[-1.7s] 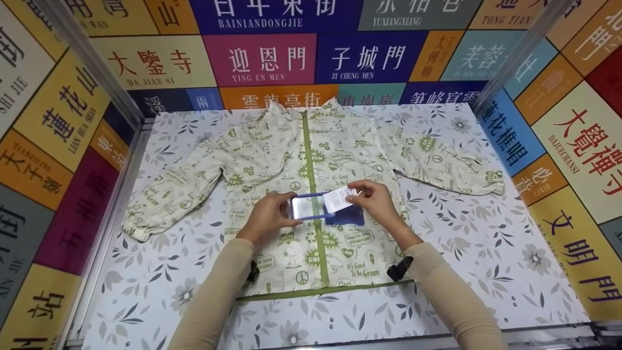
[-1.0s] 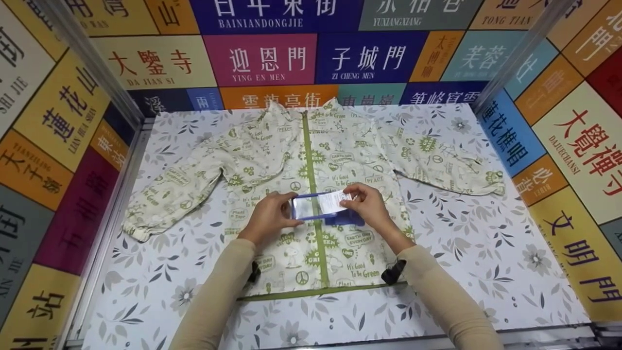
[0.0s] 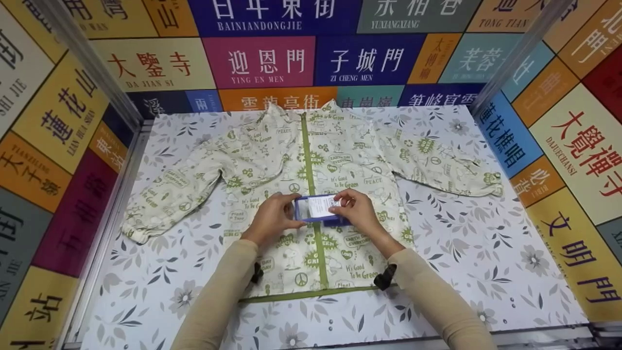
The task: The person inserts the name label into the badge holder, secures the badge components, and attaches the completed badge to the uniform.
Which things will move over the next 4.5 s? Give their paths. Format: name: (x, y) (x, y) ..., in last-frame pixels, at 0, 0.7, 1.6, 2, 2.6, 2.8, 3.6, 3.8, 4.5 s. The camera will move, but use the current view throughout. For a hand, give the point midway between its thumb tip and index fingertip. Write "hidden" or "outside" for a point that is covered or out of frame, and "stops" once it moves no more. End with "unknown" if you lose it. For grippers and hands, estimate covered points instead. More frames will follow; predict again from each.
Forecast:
white name label card: (323, 206) (318, 206) (312, 208) (302, 209) stops
blue badge holder frame with clear window: (316, 208) (316, 208) (310, 209) (300, 210) stops
solid blue badge back cover: (338, 221) (338, 221) (338, 221) (341, 216) (341, 216) (341, 218) (335, 207) stops
left hand: (310, 205) (311, 205) (303, 207) (294, 208) stops
right hand: (337, 200) (332, 200) (350, 194) (360, 211) (360, 213) (361, 214) (356, 203) stops

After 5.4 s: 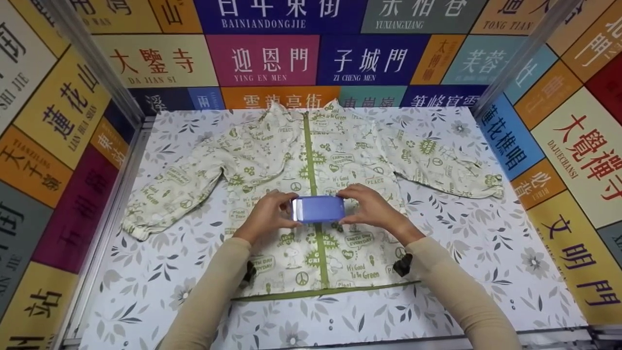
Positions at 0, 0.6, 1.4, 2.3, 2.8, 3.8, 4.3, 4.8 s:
blue badge holder frame with clear window: (310, 209) (314, 209) (316, 210) (314, 199) (315, 196) (314, 197) (310, 195) (309, 195)
solid blue badge back cover: (323, 208) (319, 208) (318, 210) (315, 198) hidden hidden hidden hidden
right hand: (345, 206) (340, 206) (338, 206) (338, 192) (337, 182) (329, 170) (354, 174) (352, 187)

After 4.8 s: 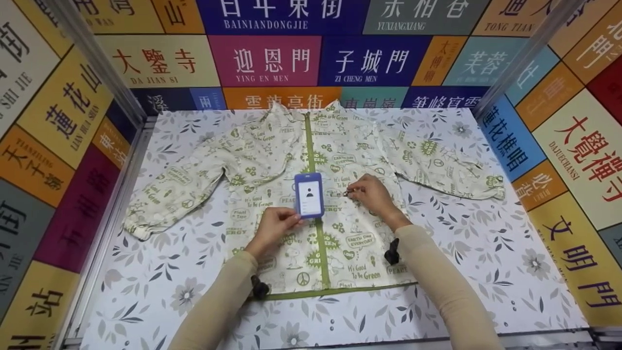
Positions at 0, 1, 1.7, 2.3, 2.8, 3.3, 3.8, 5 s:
white name label card: (310, 197) (315, 199) (323, 201) (324, 202) (323, 202) (322, 198) (318, 202) (315, 206)
blue badge holder frame with clear window: (310, 195) (315, 197) (323, 199) (324, 200) (323, 200) (322, 197) (318, 200) (315, 204)
small metal badge clip: (347, 194) (347, 174) (335, 157) (329, 162) (327, 165) (325, 167) (323, 171) (315, 176)
left hand: (308, 213) (312, 214) (318, 214) (318, 215) (318, 214) (315, 202) (327, 182) (323, 181)
right hand: (353, 187) (353, 171) (341, 151) (332, 152) (332, 154) (331, 156) (326, 158) (318, 167)

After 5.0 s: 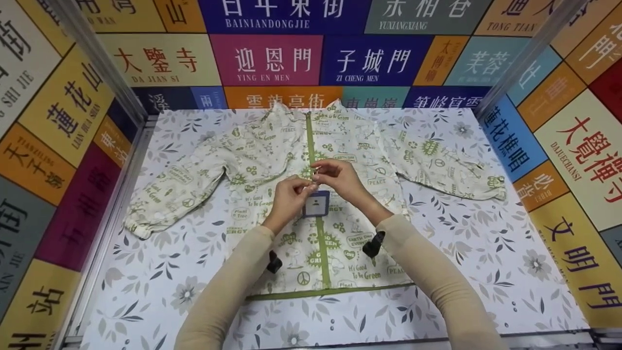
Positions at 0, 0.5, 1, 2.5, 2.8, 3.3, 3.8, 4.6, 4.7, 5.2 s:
white name label card: (316, 205) (311, 202) (298, 203) (295, 211) stops
blue badge holder frame with clear window: (316, 203) (311, 200) (298, 201) (295, 209) stops
small metal badge clip: (316, 176) (311, 169) (298, 170) (285, 179) stops
left hand: (324, 181) (297, 173) (285, 169) stops
right hand: (319, 167) (315, 158) (304, 160) (292, 168) (291, 167) (292, 167) (296, 167) (295, 167) (294, 166) (290, 163)

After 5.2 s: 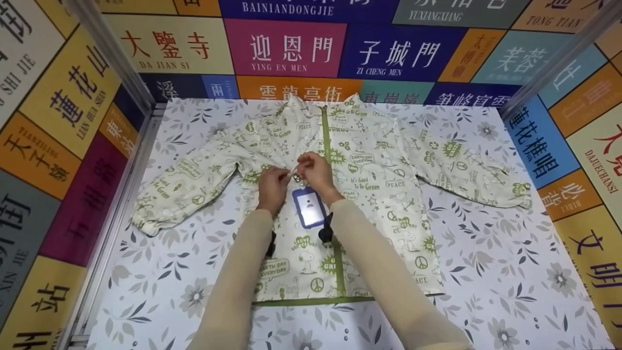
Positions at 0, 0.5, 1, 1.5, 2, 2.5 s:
white name label card: (310, 208) (305, 207) (301, 205) (298, 204) stops
blue badge holder frame with clear window: (310, 207) (305, 206) (301, 204) (298, 203) stops

